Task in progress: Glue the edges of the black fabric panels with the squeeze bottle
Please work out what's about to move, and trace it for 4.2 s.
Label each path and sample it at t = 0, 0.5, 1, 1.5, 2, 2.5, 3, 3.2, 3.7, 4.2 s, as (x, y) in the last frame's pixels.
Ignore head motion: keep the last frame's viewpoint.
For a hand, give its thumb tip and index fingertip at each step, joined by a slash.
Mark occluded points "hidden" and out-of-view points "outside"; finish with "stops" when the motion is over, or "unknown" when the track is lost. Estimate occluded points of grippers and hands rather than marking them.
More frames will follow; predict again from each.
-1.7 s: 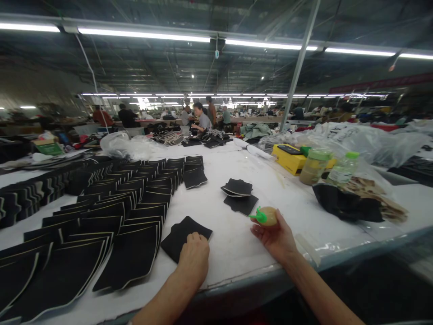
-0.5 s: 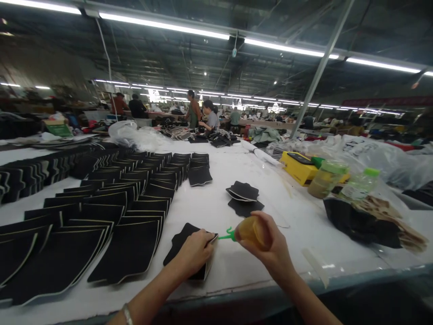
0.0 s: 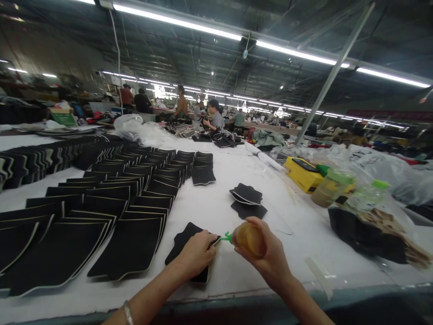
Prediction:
glue squeeze bottle with green nozzle: (247, 238) (250, 237) (251, 235) (247, 247) (250, 252) (256, 241) (257, 236) (256, 245) (252, 256) (254, 260)
left hand: (210, 246)/(217, 251) (211, 247)/(220, 247) (212, 246)/(220, 245) (212, 247)/(221, 244) (212, 247)/(220, 241) (213, 245)/(221, 243) (213, 245)/(221, 245) (213, 245)/(221, 244) (212, 246)/(221, 242) (211, 246)/(221, 240)
right hand: (237, 245)/(247, 220) (241, 241)/(251, 220) (244, 238)/(253, 220) (242, 251)/(249, 228) (245, 262)/(251, 235) (250, 249)/(258, 227) (251, 242)/(259, 222) (249, 250)/(257, 227) (247, 262)/(253, 237) (249, 265)/(255, 242)

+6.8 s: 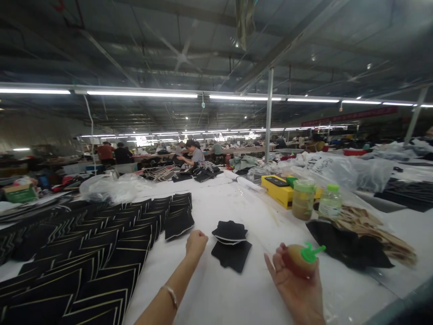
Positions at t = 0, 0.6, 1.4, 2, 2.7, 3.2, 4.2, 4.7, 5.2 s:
glue squeeze bottle with green nozzle: (300, 260) (315, 267) (295, 263) (292, 262) (233, 289) (211, 293) (212, 292) (209, 301) (210, 309)
black fabric panel: (231, 230) (201, 251) (161, 314) (163, 312) (166, 319) (167, 321) stops
right hand: (313, 255)/(286, 245) (323, 264)/(294, 248) (310, 258)/(278, 249) (306, 257)/(276, 248) (231, 294)/(237, 262) (200, 308)/(210, 268) (200, 299)/(212, 268) (201, 304)/(212, 275) (200, 317)/(212, 282)

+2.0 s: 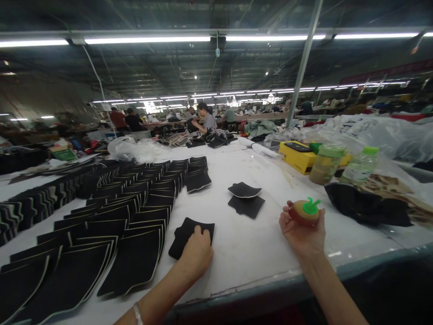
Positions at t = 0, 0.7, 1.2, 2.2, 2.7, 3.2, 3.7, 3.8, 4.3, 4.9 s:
glue squeeze bottle with green nozzle: (305, 213) (252, 225) (232, 225) (233, 225) (231, 231) (231, 235) (230, 239) (230, 239) (227, 249) (237, 230)
left hand: (206, 246)/(206, 241) (201, 239)/(210, 235) (203, 241)/(213, 233) (202, 246)/(212, 239) (202, 246)/(211, 241) (201, 245)/(211, 237) stops
right hand: (321, 210)/(291, 202) (250, 227)/(255, 208) (224, 234)/(231, 210) (223, 229)/(232, 210) (225, 231)/(232, 215) (225, 239)/(232, 220) (224, 246)/(230, 224) (225, 245)/(231, 224) (223, 252)/(229, 227) (231, 236)/(238, 217)

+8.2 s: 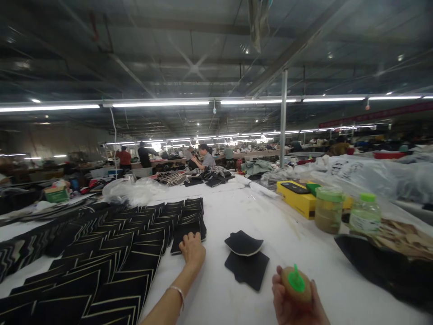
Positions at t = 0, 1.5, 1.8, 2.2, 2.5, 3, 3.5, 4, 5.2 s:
glue squeeze bottle with green nozzle: (296, 285) (288, 286) (286, 294) (279, 292) (275, 321) outside (242, 315) (243, 320) outside
black fabric panel: (186, 238) (183, 247) stops
black fabric panel: (244, 243) hidden outside outside outside outside outside outside outside
right hand: (305, 280)/(281, 269) (302, 281)/(278, 279) (299, 282)/(280, 285) (292, 283)/(274, 280) (280, 317)/(272, 293) outside/(237, 295) outside/(241, 288) (233, 323)/(242, 289) outside/(237, 315)

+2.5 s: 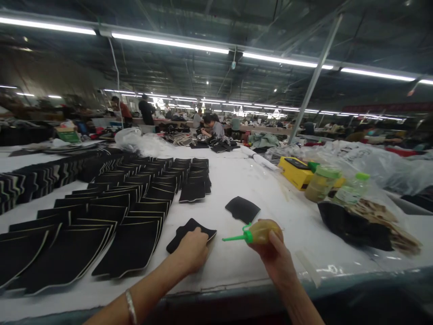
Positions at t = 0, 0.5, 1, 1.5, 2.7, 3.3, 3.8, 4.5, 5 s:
glue squeeze bottle with green nozzle: (263, 234) (240, 234) (242, 227) (242, 230) (237, 240) (235, 248) (242, 242) (264, 227) (290, 227)
black fabric panel: (191, 237) (189, 239) (190, 238) (190, 238) (190, 239) (190, 240) (191, 240) (193, 243) (200, 230)
left hand: (203, 246)/(206, 248) (203, 241)/(212, 240) (206, 243)/(213, 235) (205, 247)/(211, 235) (204, 247)/(210, 235) (204, 248)/(210, 235) (203, 246)/(210, 235) (201, 239)/(205, 232) (195, 218)/(189, 222)
right hand: (269, 231)/(264, 221) (231, 239)/(240, 216) (234, 231)/(243, 215) (236, 230)/(243, 216) (233, 244)/(238, 228) (233, 251)/(237, 231) (239, 242)/(244, 224) (269, 221)/(265, 219) (294, 223)/(277, 216)

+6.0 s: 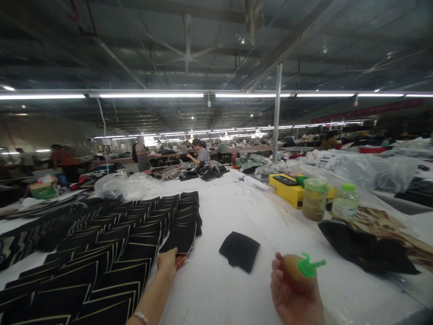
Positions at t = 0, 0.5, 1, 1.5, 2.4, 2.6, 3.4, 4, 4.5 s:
glue squeeze bottle with green nozzle: (298, 273) (297, 271) (311, 277) (310, 279) (276, 288) (274, 293) (248, 311) (241, 306) (241, 300)
black fabric panel: (239, 250) (239, 250) (239, 246) (237, 237) outside stops
left hand: (178, 246)/(178, 246) (197, 241)/(197, 247) (263, 272)/(266, 273) (233, 247)/(239, 243) outside outside (200, 322)/(212, 321) outside/(212, 316) outside/(211, 314)
right hand: (306, 266)/(280, 255) (303, 268)/(278, 256) (314, 279)/(288, 258) (313, 277)/(287, 258) (284, 280)/(272, 268) (280, 285)/(267, 273) (240, 318)/(250, 277) (228, 316)/(237, 278) (231, 306)/(242, 272)

